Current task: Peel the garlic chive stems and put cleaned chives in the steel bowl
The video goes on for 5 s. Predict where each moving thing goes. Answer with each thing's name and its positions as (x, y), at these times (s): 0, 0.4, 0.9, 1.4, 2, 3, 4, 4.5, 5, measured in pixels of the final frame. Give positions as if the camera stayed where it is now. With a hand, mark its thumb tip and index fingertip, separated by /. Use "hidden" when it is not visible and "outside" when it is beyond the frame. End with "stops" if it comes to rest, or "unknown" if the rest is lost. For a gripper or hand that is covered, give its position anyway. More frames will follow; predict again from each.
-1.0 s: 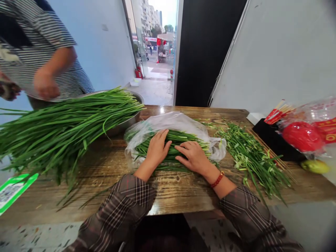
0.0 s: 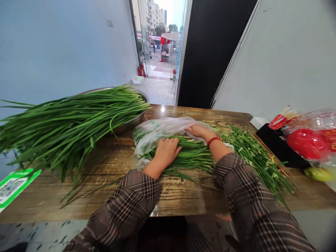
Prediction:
bundle of unpeeled garlic chives: (180, 153) (175, 150) (168, 147) stops
small bunch of garlic chives: hidden hidden hidden (183, 134) (180, 146) (181, 149) (181, 151) (177, 147) (179, 151)
left hand: (180, 148)/(177, 145) (172, 141)/(170, 137) (173, 141)/(172, 141) (178, 141)/(179, 133) (185, 146)/(184, 153) (186, 150)/(186, 152) (187, 151)/(187, 153) (183, 147)/(182, 152) (186, 150)/(185, 156)

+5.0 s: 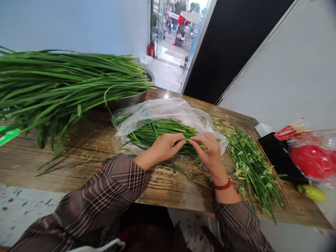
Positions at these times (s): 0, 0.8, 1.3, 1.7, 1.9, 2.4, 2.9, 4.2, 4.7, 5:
translucent plastic bag: (168, 113) (168, 113) (167, 102) stops
bundle of unpeeled garlic chives: (165, 132) (165, 132) (171, 120) stops
small bunch of garlic chives: (177, 141) (167, 127) (169, 134) (169, 133) (168, 133) (174, 141) (174, 137) (167, 128) (165, 127) (164, 126)
left hand: (184, 142)/(182, 147) (173, 127)/(173, 130) (175, 134)/(176, 134) (176, 133)/(173, 138) (176, 132)/(173, 138) (183, 142)/(180, 147) (182, 139)/(176, 146) (176, 126)/(176, 130) (174, 123)/(177, 125) (172, 121)/(175, 122)
right hand: (191, 142)/(190, 142) (197, 167)/(189, 165) (177, 148)/(173, 140) (191, 146)/(190, 144) (178, 174)/(175, 164) (192, 141)/(191, 134) (199, 136)/(195, 132) (202, 129)/(201, 130) (214, 133)/(214, 128) (209, 130)/(210, 128)

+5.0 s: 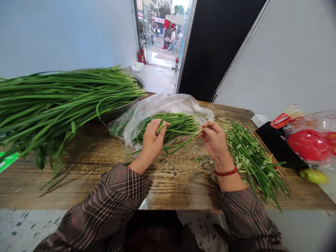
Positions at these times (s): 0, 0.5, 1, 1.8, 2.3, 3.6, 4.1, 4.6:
small bunch of garlic chives: (159, 131) (170, 138) (170, 138) (169, 138) (168, 138) (170, 139) (165, 134) (161, 131)
left hand: (165, 126)/(169, 126) (180, 137)/(181, 141) (183, 139)/(176, 146) (180, 140)/(176, 146) (181, 139)/(175, 145) (180, 140)/(176, 146) (176, 133)/(173, 137) (171, 132)/(170, 134)
right hand: (203, 130)/(203, 127) (195, 131)/(196, 130) (184, 142)/(184, 124) (198, 136)/(196, 131) (186, 138)/(184, 141) (182, 143)/(181, 144) (225, 124)/(228, 126) (194, 117)/(191, 112)

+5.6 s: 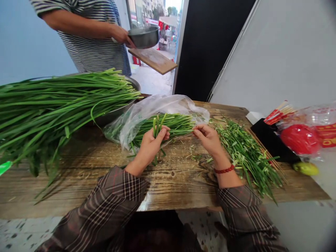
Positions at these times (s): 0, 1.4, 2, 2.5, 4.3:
small bunch of garlic chives: (156, 132) (169, 140) (168, 140) (167, 140) (157, 132)
left hand: (167, 129)/(168, 131) (176, 142)/(174, 144) (174, 140)/(172, 144) (173, 141)/(172, 144) (165, 129)/(164, 134)
right hand: (194, 131)/(193, 131) (183, 139)/(182, 129) (190, 136)/(187, 129) (190, 136)/(188, 131) (199, 131)/(196, 132)

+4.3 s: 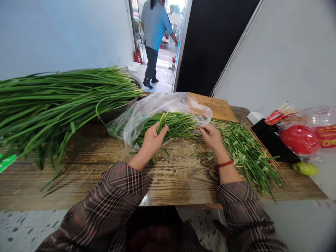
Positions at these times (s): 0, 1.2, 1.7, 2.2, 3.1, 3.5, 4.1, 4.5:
small bunch of garlic chives: (160, 129) (172, 138) (171, 137) (170, 137) (169, 134) (168, 134) (170, 137) (168, 135)
left hand: (168, 126)/(166, 131) (179, 139)/(178, 142) (179, 138)/(175, 145) (177, 138)/(175, 142) (176, 135)/(174, 138) (175, 134)/(174, 137) (180, 138)/(178, 141) (176, 136)/(175, 138)
right hand: (200, 130)/(197, 130) (197, 128)/(192, 132) (187, 137)/(188, 121) (202, 130)/(200, 125) (203, 130)/(201, 131) (176, 162)/(180, 160) (186, 141)/(185, 143) (204, 129)/(203, 131)

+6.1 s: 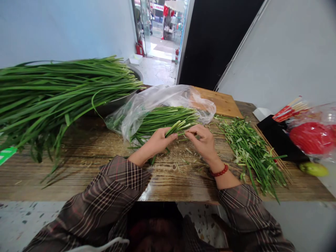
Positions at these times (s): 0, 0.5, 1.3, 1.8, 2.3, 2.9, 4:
small bunch of garlic chives: (169, 132) (170, 132) (168, 128) (168, 128) (165, 127) (163, 125) (171, 131)
left hand: (178, 135)/(176, 139) (179, 135)/(179, 135) (177, 130)/(177, 132) (176, 130)/(176, 132) unknown
right hand: (186, 133)/(186, 136) (193, 126)/(192, 128) (185, 134)/(182, 135) (212, 120)/(210, 125) (195, 126)/(193, 124) (208, 119)/(208, 118) (186, 132)/(190, 123)

